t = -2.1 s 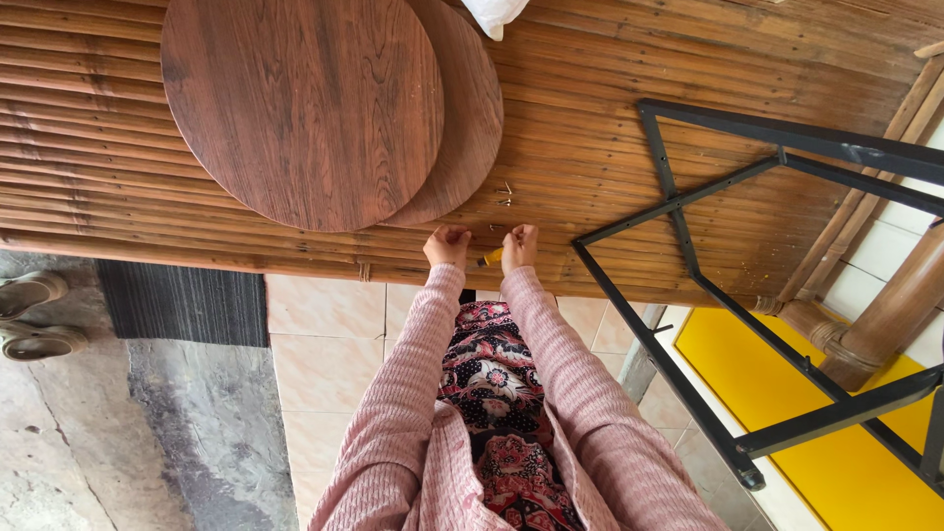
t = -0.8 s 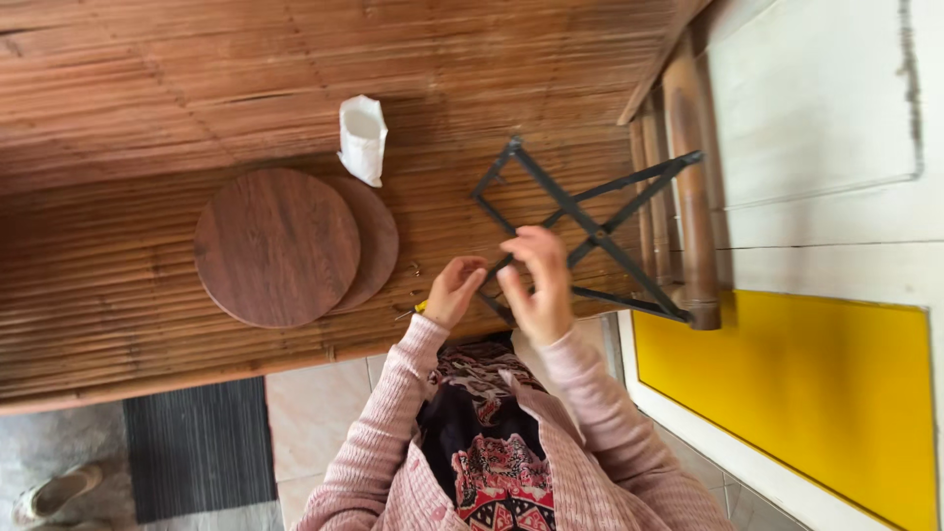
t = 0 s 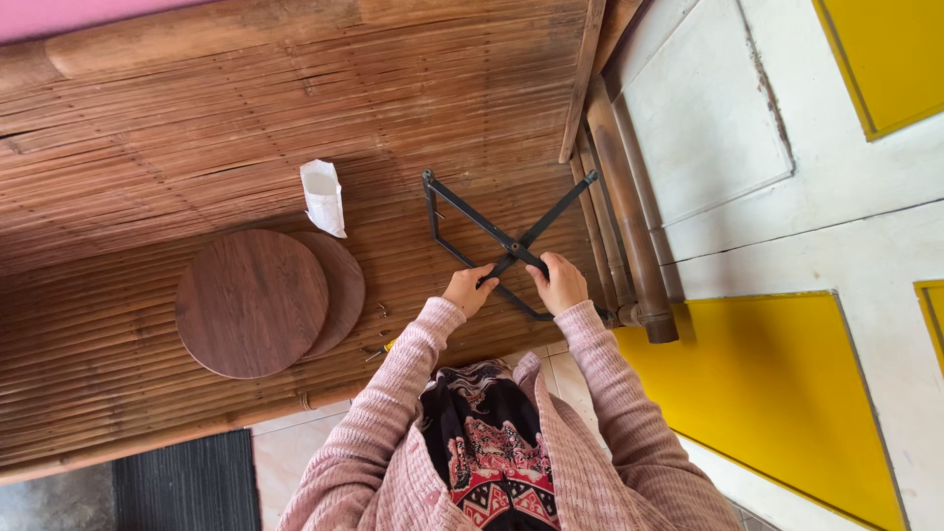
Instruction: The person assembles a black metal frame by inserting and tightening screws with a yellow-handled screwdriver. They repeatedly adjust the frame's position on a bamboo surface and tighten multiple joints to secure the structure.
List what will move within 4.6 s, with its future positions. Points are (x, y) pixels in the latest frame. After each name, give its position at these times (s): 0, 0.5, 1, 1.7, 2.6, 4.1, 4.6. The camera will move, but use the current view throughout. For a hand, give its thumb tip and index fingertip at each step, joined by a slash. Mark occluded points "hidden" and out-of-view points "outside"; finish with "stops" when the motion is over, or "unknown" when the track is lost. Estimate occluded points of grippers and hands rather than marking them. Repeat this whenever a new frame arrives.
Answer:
black rectangular metal frame: (488, 246) (488, 236) (491, 231) (479, 225) (504, 194) (504, 188) (509, 188)
black rectangular metal frame: (525, 240) (523, 233) (507, 224) (530, 219) (529, 193) stops
left hand: (496, 281)/(494, 267) (493, 275)/(491, 259) (491, 267)/(485, 254) (473, 258)/(476, 257) (420, 217)/(432, 210) (442, 239)/(441, 251) (438, 176)/(429, 210)
right hand: (528, 266)/(543, 270) (527, 261)/(542, 269) (526, 247)/(525, 265) (506, 231)/(511, 230) (506, 304)/(506, 295) (560, 256)/(564, 278) (560, 282)/(561, 297)

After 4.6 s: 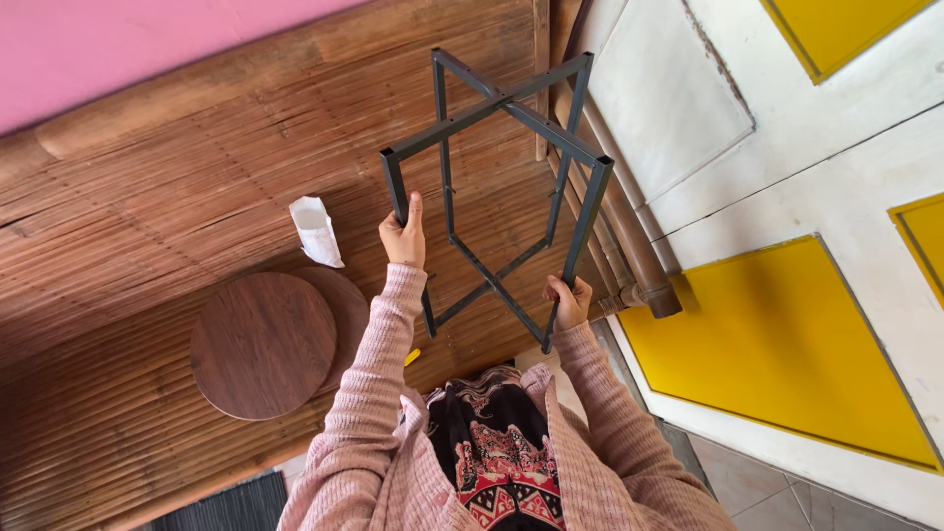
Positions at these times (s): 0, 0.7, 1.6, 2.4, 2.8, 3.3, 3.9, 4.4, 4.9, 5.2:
black rectangular metal frame: (490, 195) (487, 195) (488, 195) (480, 207) (474, 207) (459, 203) (422, 196) (371, 211) (359, 256) (390, 270)
black rectangular metal frame: (510, 201) (500, 205) (504, 199) (488, 216) (455, 245) (454, 241) (516, 249) (570, 240) (539, 243) (513, 254)
left hand: (416, 196)/(412, 229) (390, 210)/(392, 242) (389, 213)/(391, 246) (398, 213)/(397, 247) (391, 216)/(395, 247) (390, 212)/(389, 243) (358, 210)/(362, 240) (310, 232)/(324, 255) (256, 285)/(286, 307) (286, 290)/(312, 305)
right hand: (552, 277)/(556, 291) (545, 285)/(549, 299) (553, 278)/(557, 298) (537, 288)/(539, 306) (520, 302)/(525, 311) (533, 278)/(546, 293) (616, 302)/(621, 308) (611, 298)/(621, 321) (526, 255)/(527, 262) (481, 272)/(488, 273)

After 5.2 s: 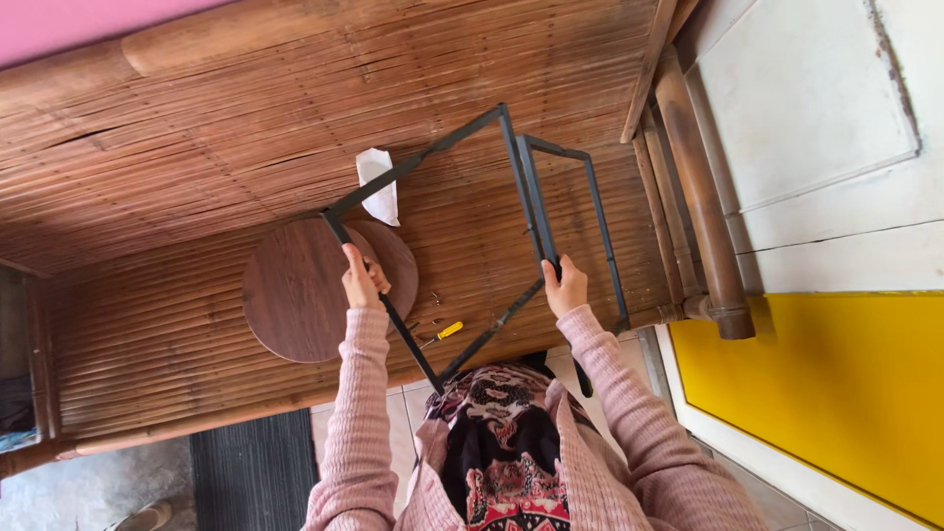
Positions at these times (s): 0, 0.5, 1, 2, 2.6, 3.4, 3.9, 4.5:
black rectangular metal frame: (453, 246) (493, 254) (501, 249) (512, 249) (504, 251) stops
black rectangular metal frame: (580, 248) (551, 229) (539, 230) (554, 234) (544, 237) stops
left hand: (343, 247)/(366, 267) (408, 225)/(419, 253) (417, 225)/(427, 250) (445, 256)/(429, 244) (439, 309)/(424, 281) (407, 431)/(367, 396) (306, 494)/(249, 481) (273, 387)/(251, 366)
right hand: (544, 262)/(551, 264) (501, 259)/(511, 268) (485, 261)/(494, 267) (488, 280)/(497, 256) (537, 303)/(564, 267) (519, 387)/(522, 349) (398, 425)/(381, 384) (407, 374)/(414, 331)

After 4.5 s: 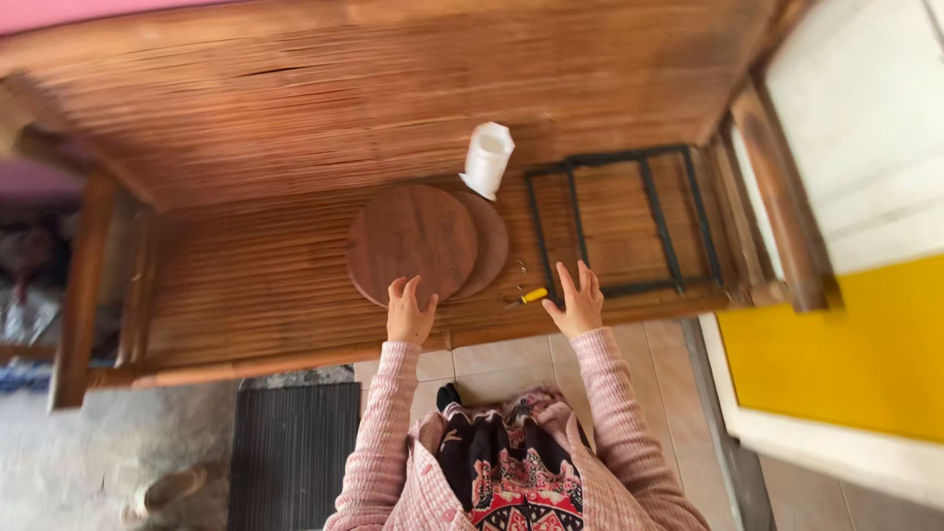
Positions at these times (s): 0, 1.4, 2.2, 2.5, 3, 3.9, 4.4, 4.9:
black rectangular metal frame: (600, 230) (600, 230) (588, 240) (589, 240) (620, 215) (655, 94) (662, 103) (695, 100)
black rectangular metal frame: (642, 223) (642, 223) (629, 228) (633, 219) (717, 188) (814, 150) (751, 152) (698, 139)
left hand: (433, 296)/(414, 276) (555, 282)/(547, 281) (521, 239)/(511, 237) (525, 224)/(517, 233) (559, 184)/(563, 206) (588, 74)/(593, 106) (599, 83)/(601, 113) (606, 92)/(613, 120)
right hand: (545, 305)/(560, 265) (625, 244)/(631, 239) (559, 232)/(569, 222) (573, 214)/(578, 213) (710, 193)/(715, 188) (928, 220)/(887, 237) (856, 218)/(846, 225) (795, 201)/(789, 209)

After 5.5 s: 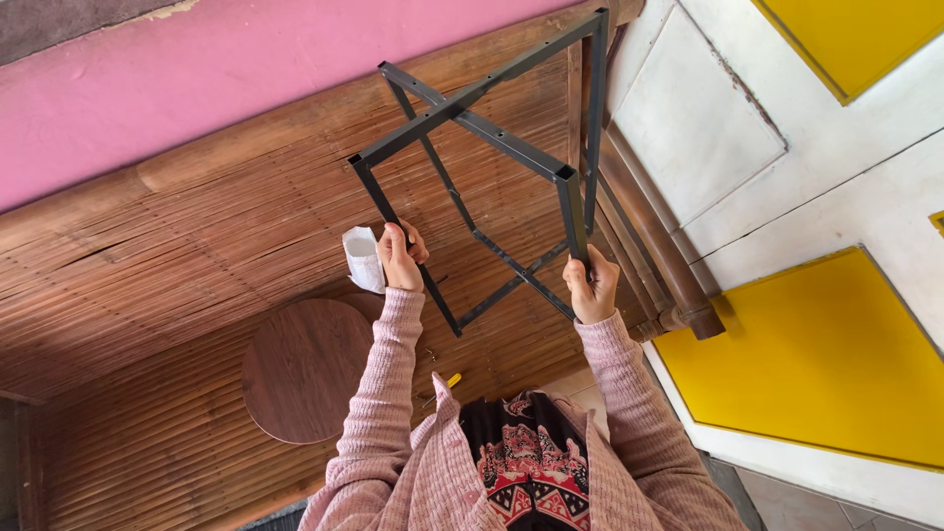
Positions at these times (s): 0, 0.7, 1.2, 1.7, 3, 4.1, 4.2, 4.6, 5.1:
black rectangular metal frame: (500, 183) (494, 220) (497, 233) (498, 243) (522, 262) (525, 290) stops
black rectangular metal frame: (503, 196) (506, 228) (530, 231) (533, 241) (539, 258) (543, 291) (542, 292) (527, 301) (528, 292)
left hand: (385, 224)/(410, 240) (396, 238)/(415, 260) (409, 251)/(422, 274) (412, 254)/(425, 278) (418, 264)/(444, 278) (520, 287)/(498, 294) stops
right hand: (571, 260)/(568, 268) (583, 254)/(576, 272) (605, 252)/(595, 277) (588, 264)/(584, 288) (606, 265)/(606, 275) (590, 298)/(607, 277) (574, 304)/(587, 283) (533, 331)/(529, 308) (531, 318)/(527, 308)

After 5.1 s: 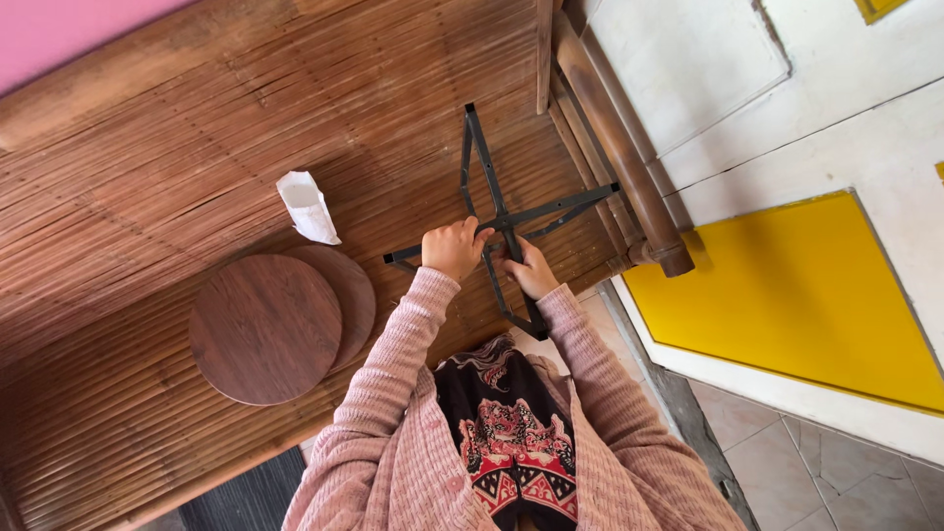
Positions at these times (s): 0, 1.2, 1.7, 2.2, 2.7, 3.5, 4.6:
left hand: (491, 231)/(467, 237) (492, 231)/(469, 230) (468, 233)/(454, 224) (430, 243)/(414, 227) (373, 333)/(364, 327) (418, 351)/(420, 342) (358, 342)/(359, 338)
right hand: (502, 263)/(498, 253) (504, 259)/(509, 254) (508, 266)/(520, 253) (513, 265)/(535, 241) (424, 338)/(431, 324) (434, 355)/(431, 348) (420, 370)/(418, 358)

